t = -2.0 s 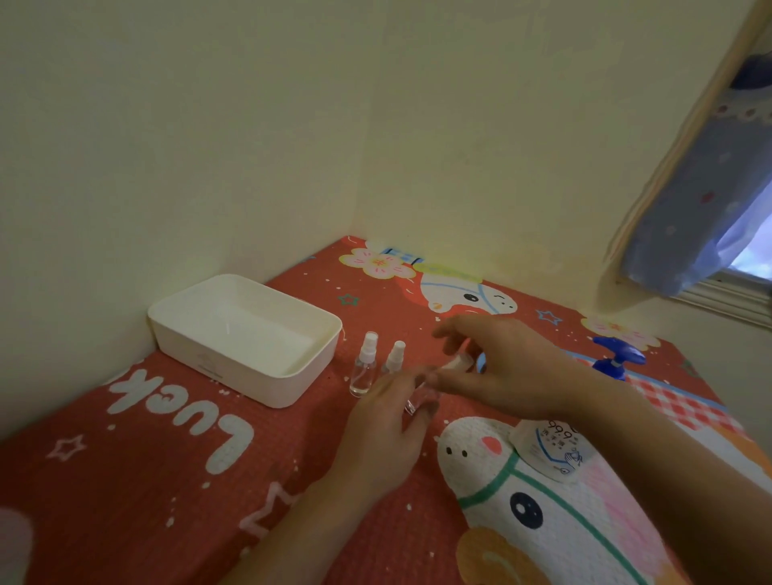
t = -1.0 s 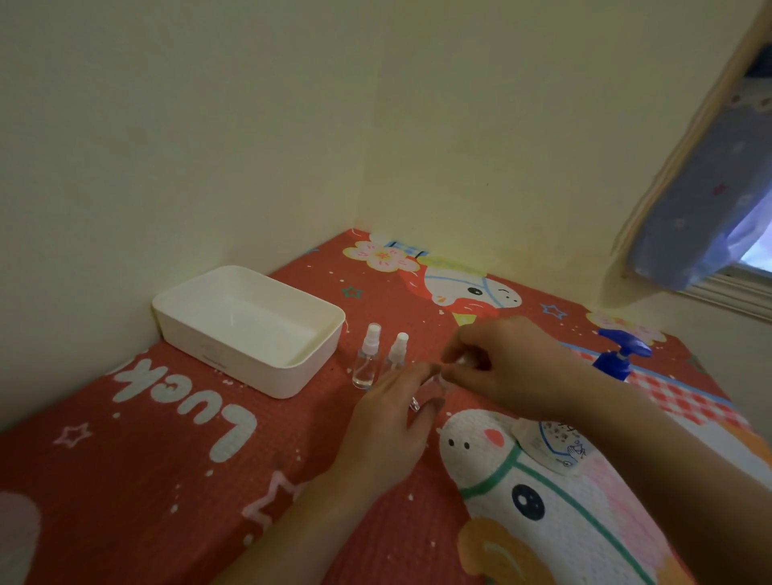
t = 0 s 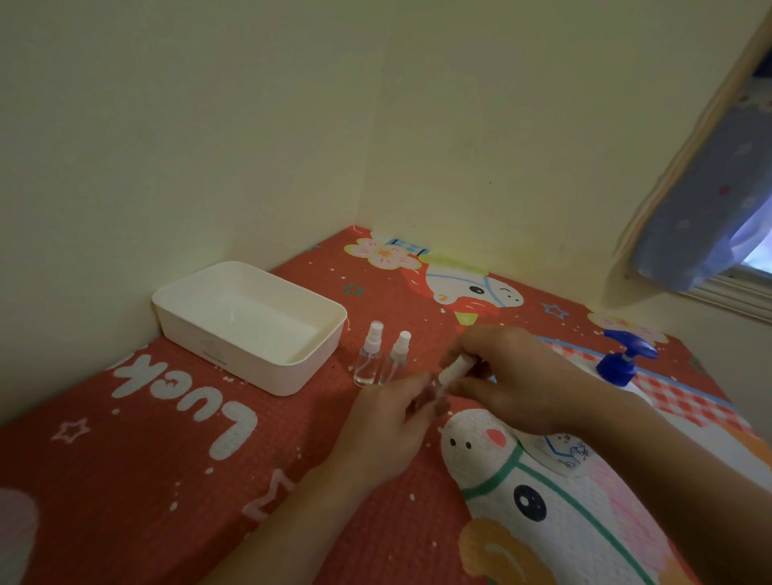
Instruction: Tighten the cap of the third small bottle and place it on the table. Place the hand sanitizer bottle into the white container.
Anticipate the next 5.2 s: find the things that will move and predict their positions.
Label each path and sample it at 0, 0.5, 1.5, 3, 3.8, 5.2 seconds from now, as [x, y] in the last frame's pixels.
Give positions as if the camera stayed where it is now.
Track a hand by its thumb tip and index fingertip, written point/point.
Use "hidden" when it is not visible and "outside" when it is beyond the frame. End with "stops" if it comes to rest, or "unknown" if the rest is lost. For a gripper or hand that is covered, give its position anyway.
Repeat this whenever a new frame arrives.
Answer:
white sanitizer bottle with blue pump: [577, 427] [577, 427] [577, 427] [634, 428] [464, 304] [238, 254]
small clear spray bottle: [437, 385] [429, 367] [415, 376] [413, 384] stops
left hand: [445, 398]/[447, 394] [443, 382]/[439, 367] [385, 366]/[395, 361] [586, 402]/[581, 359] [431, 287]/[414, 240] [246, 258]/[211, 237]
right hand: [447, 381]/[442, 369] [437, 358]/[432, 324] [421, 363]/[423, 322] [593, 421]/[626, 380] [450, 297]/[472, 230] [251, 260]/[244, 217]

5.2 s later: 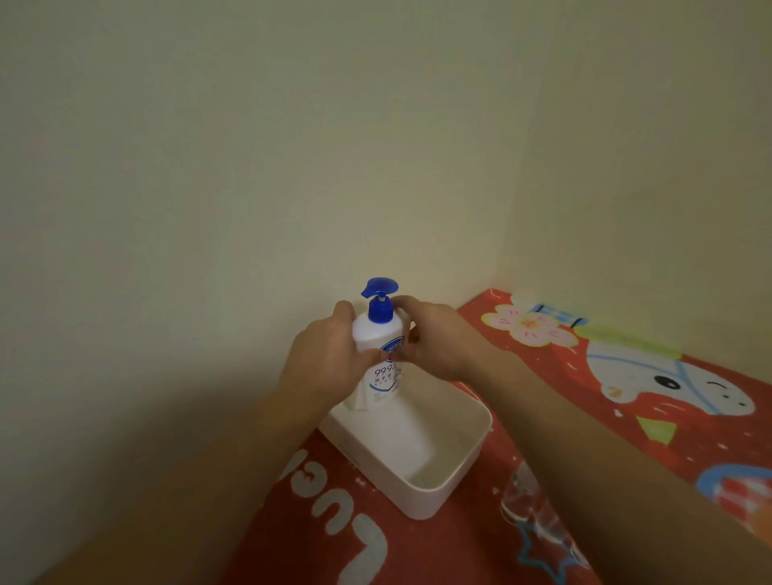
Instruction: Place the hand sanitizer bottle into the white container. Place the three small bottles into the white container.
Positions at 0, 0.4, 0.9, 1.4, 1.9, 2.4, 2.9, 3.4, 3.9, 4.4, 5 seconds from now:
white sanitizer bottle with blue pump: [378, 355] [364, 348] [361, 346] [359, 349] [361, 355] stops
small clear spray bottle: [519, 495] [519, 495] [519, 495] [519, 495] [519, 495] [522, 494] [530, 492] [471, 398] [407, 391] [400, 389] [395, 391]
small clear spray bottle: [546, 516] [546, 516] [546, 516] [546, 516] [546, 516] [554, 506] [559, 502] [517, 403] [439, 393] [421, 393] [414, 389]
left hand: [383, 348]/[353, 326] [372, 342]/[344, 325] [369, 334]/[339, 314] [364, 329]/[330, 314] [463, 352]/[473, 355] [538, 456]/[534, 449] [542, 448]/[541, 453] [477, 363]/[481, 361] [416, 344]/[421, 341] [406, 352]/[413, 351] [395, 345]/[403, 349]
right hand: [388, 349]/[384, 303] [375, 347]/[369, 301] [375, 354]/[367, 300] [411, 320]/[402, 303] [490, 330]/[481, 328] [565, 475]/[559, 435] [573, 476]/[568, 471] [524, 377]/[525, 371] [453, 359]/[453, 364] [428, 369]/[431, 369] [417, 375]/[425, 368]

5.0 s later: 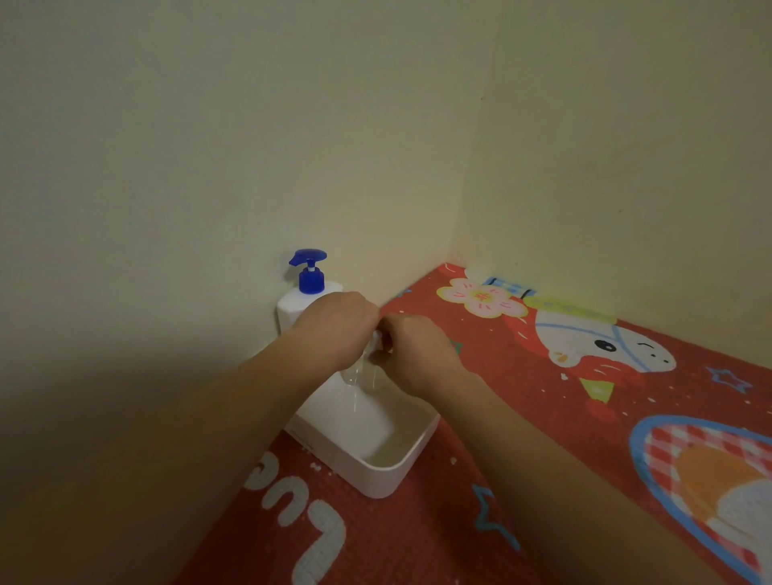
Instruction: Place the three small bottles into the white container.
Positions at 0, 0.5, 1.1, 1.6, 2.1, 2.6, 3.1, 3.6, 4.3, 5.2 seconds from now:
small clear spray bottle: [545, 504] [545, 504] [545, 504] [545, 504] [545, 504] [545, 504] [550, 499] [482, 380] [381, 368] [379, 367]
left hand: [350, 322]/[359, 326] [349, 319]/[353, 319] [347, 316]/[358, 312] [349, 309]/[361, 300] [353, 308]/[350, 333] [323, 379]/[330, 394] [311, 418]/[324, 436] [313, 419]/[321, 438] [330, 424]/[322, 437] [329, 424]/[322, 436]
right hand: [375, 352]/[383, 344] [367, 345]/[377, 334] [364, 346]/[374, 332] [377, 341]/[383, 327] [429, 330]/[454, 360] [521, 412]/[518, 398] [541, 477]/[542, 439] [484, 360]/[485, 329] [389, 352]/[388, 336] [377, 368]/[383, 335]

